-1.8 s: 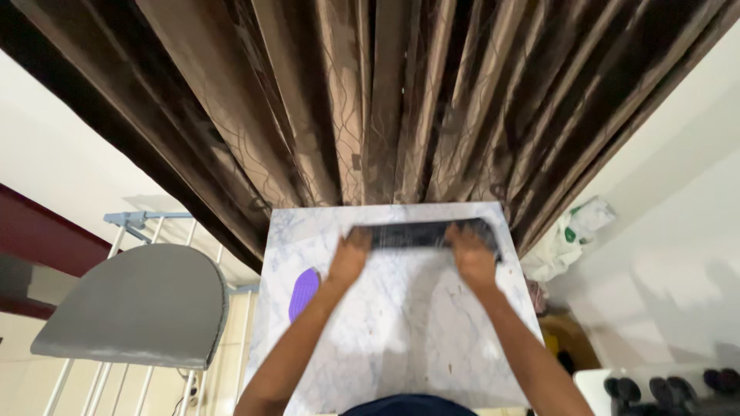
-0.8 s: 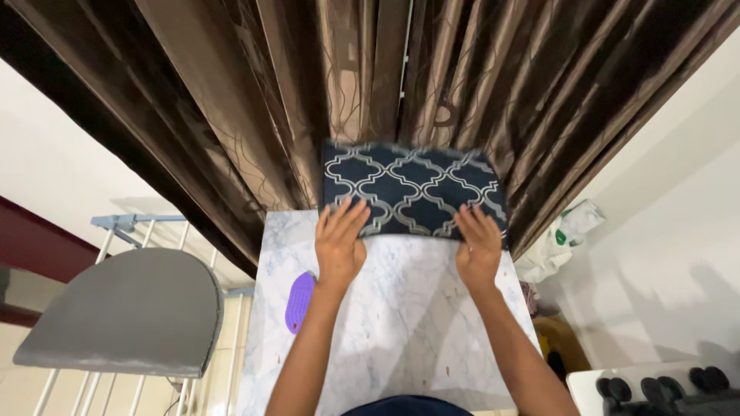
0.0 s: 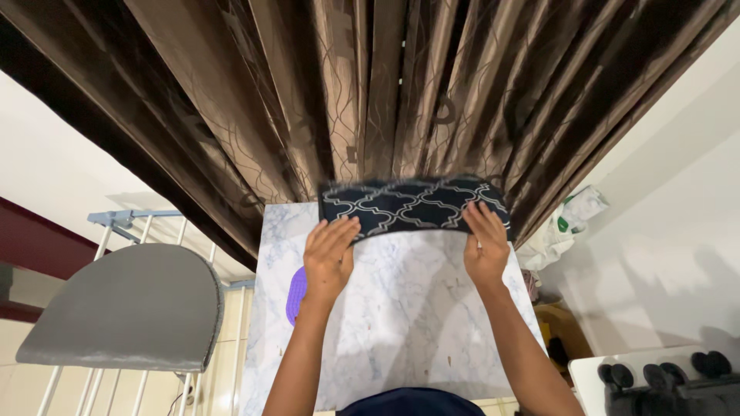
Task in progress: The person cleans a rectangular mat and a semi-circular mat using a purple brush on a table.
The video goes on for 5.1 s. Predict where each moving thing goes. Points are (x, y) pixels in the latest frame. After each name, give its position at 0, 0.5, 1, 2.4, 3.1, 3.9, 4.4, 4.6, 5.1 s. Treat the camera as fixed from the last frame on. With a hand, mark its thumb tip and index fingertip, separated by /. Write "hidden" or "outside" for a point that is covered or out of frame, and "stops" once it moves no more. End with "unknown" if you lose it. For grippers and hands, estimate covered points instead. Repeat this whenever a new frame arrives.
navy rectangular mat with white lattice pattern: (410, 205) (408, 283) (413, 271) (402, 300) (415, 257) (427, 253) (413, 270) (408, 271) (404, 273)
left hand: (347, 243)/(354, 230) (385, 343)/(388, 329) (345, 295)/(350, 281) (365, 368)/(372, 335) (375, 323)/(385, 309) (380, 174)/(348, 153) (383, 317)/(369, 309) (393, 312)/(376, 303) (390, 308)/(361, 285)
right hand: (473, 232)/(464, 216) (418, 343)/(407, 322) (450, 324)/(430, 297) (415, 371)/(403, 332) (433, 326)/(415, 301) (450, 201)/(476, 166) (450, 312)/(472, 304) (449, 302)/(465, 308) (441, 333)/(426, 308)

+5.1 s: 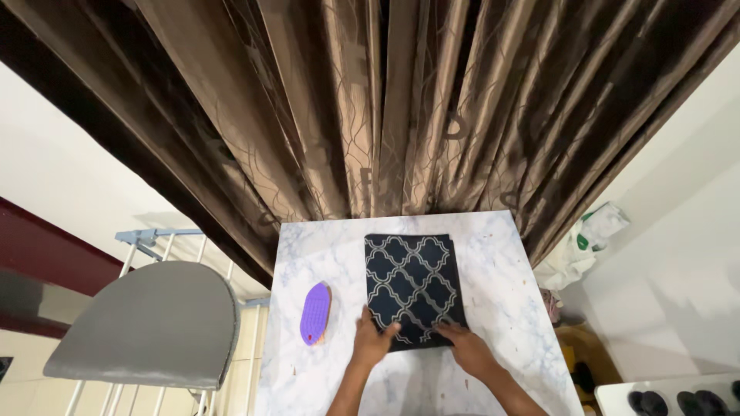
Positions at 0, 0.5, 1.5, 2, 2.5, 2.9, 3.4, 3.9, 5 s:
navy rectangular mat with white lattice pattern: (413, 288) (415, 305) (428, 250) (412, 312) (419, 306) (414, 324) (439, 243) (425, 321) (409, 289)
left hand: (400, 323)/(370, 300) (384, 365)/(390, 358) (386, 279)/(394, 251) (398, 378)/(399, 361) (374, 328)/(382, 304) (393, 339)/(403, 330) (382, 295)/(393, 276) (377, 371)/(383, 354) (387, 366)/(374, 339)
right hand: (452, 349)/(437, 323) (435, 359)/(435, 354) (471, 276)/(461, 252) (455, 367)/(438, 349) (498, 311)/(485, 298) (463, 373)/(469, 322) (488, 314)/(476, 285) (476, 379)/(467, 354) (449, 370)/(452, 338)

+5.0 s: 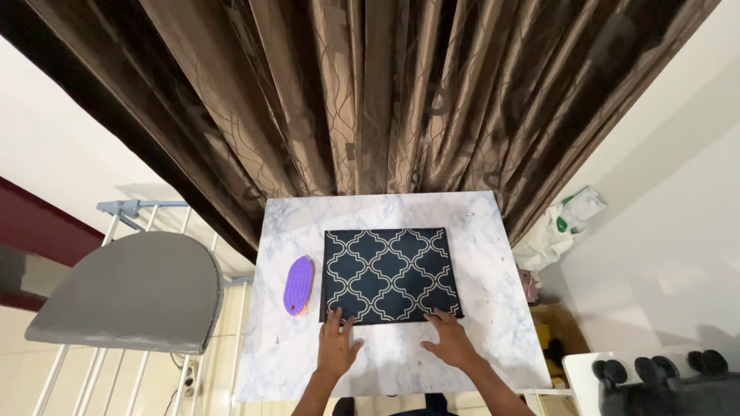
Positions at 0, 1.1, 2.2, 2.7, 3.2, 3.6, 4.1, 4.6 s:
navy rectangular mat with white lattice pattern: (390, 274) (390, 274) (387, 276) (396, 292) (388, 277) (401, 194) (400, 253) (404, 271)
left hand: (363, 341)/(351, 315) (372, 316)/(360, 285) (367, 312)/(365, 310) (382, 349)/(373, 317) (361, 297)/(364, 293) (357, 251)/(372, 232) (362, 268)/(366, 260) (381, 314)/(387, 291)
right hand: (423, 346)/(428, 315) (413, 300)/(416, 283) (411, 327)/(421, 301) (426, 336)/(431, 319) (425, 327)/(414, 296) (455, 255)/(441, 223) (443, 271)/(431, 259) (421, 319)/(413, 311)

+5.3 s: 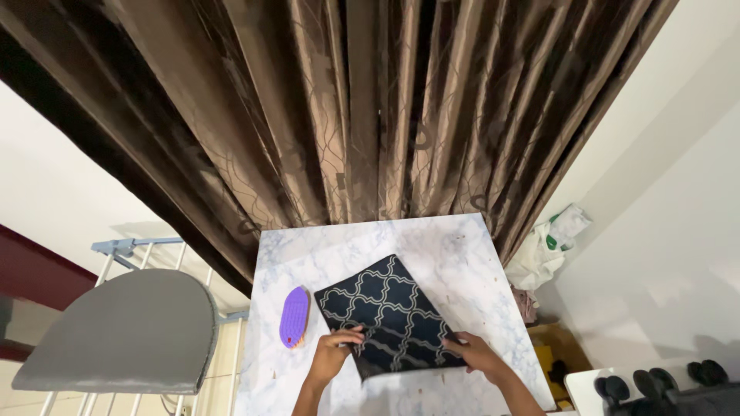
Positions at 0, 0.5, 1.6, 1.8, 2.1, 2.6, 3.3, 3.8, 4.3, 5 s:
navy rectangular mat with white lattice pattern: (386, 320) (411, 303) (388, 319) (391, 317) (401, 310) (444, 317) (435, 310) (460, 338) (454, 292) (452, 288)
left hand: (352, 347)/(360, 342) (351, 328)/(358, 327) (351, 365)/(342, 367) (348, 356)/(342, 346) (371, 328)/(379, 311) (387, 313)/(399, 309) (305, 261)/(301, 249) (373, 217)/(362, 197) (431, 354)/(405, 329) (429, 353)/(411, 329)
right hand: (447, 342)/(451, 342) (449, 337)/(447, 342) (428, 341)/(438, 349) (422, 341)/(431, 351) (433, 335)/(432, 345) (497, 296)/(503, 268) (538, 334)/(534, 346) (526, 303)/(526, 306) (458, 345)/(473, 319) (457, 328)/(471, 304)

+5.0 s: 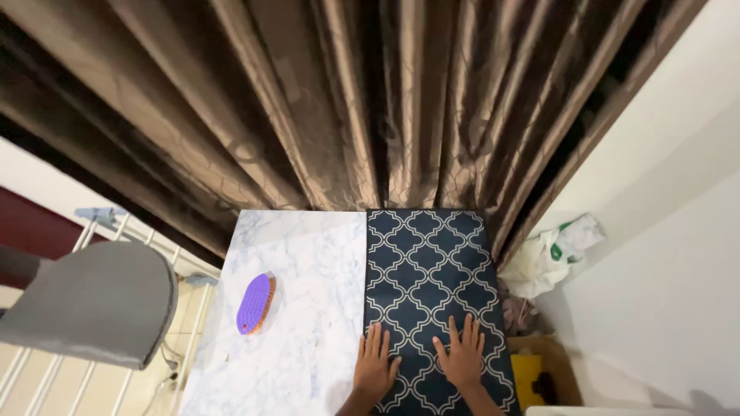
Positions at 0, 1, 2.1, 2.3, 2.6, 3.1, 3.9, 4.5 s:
grey and beige rounded mat: (97, 303) (116, 286) (117, 265) (135, 252) (254, 284) (262, 286) (234, 277) (274, 227)
purple brush with orange bristles: (256, 303) (256, 303) (256, 303) (256, 303) hidden hidden hidden (371, 324)
left hand: (400, 357)/(385, 329) (137, 339)/(112, 328) (92, 286)/(117, 280) (121, 287)/(156, 263) (209, 271)/(238, 261) (210, 260)/(229, 265) (189, 260)/(198, 264) (221, 211)/(254, 218)
right hand: (433, 336)/(453, 313) (211, 298)/(233, 269) (74, 287)/(64, 261) (152, 294)/(126, 273) (231, 331)/(219, 307) (304, 299)/(301, 301) (262, 308)/(269, 276) (364, 305)/(382, 298)

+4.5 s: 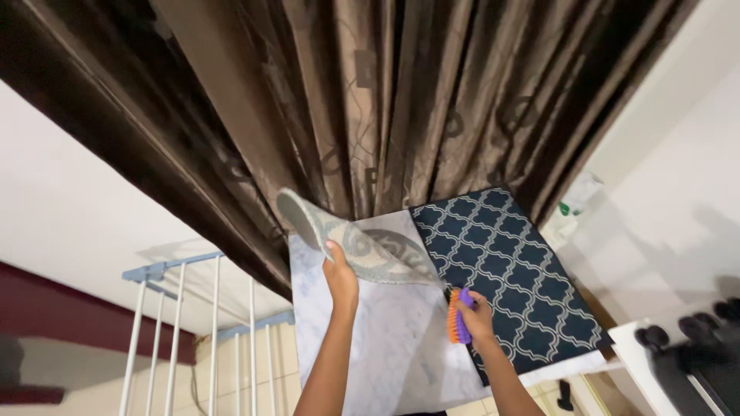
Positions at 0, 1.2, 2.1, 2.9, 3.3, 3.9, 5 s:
grey and beige rounded mat: (364, 248) (357, 351) (362, 356) (363, 317) (349, 305) (346, 309) (377, 328)
purple brush with orange bristles: (460, 315) (433, 397) (438, 373) (435, 292) (401, 313) (399, 320) (472, 345)
left hand: (330, 244)/(351, 244) outside (321, 356)/(291, 351) (297, 295)/(298, 301) (334, 342)/(303, 335) (333, 351)/(302, 341) (333, 353)/(301, 344)
right hand: (455, 298)/(466, 288) (431, 378)/(416, 380) (436, 349)/(426, 354) (432, 275)/(431, 271) (393, 324)/(402, 298) (394, 334)/(409, 301) (458, 348)/(474, 338)

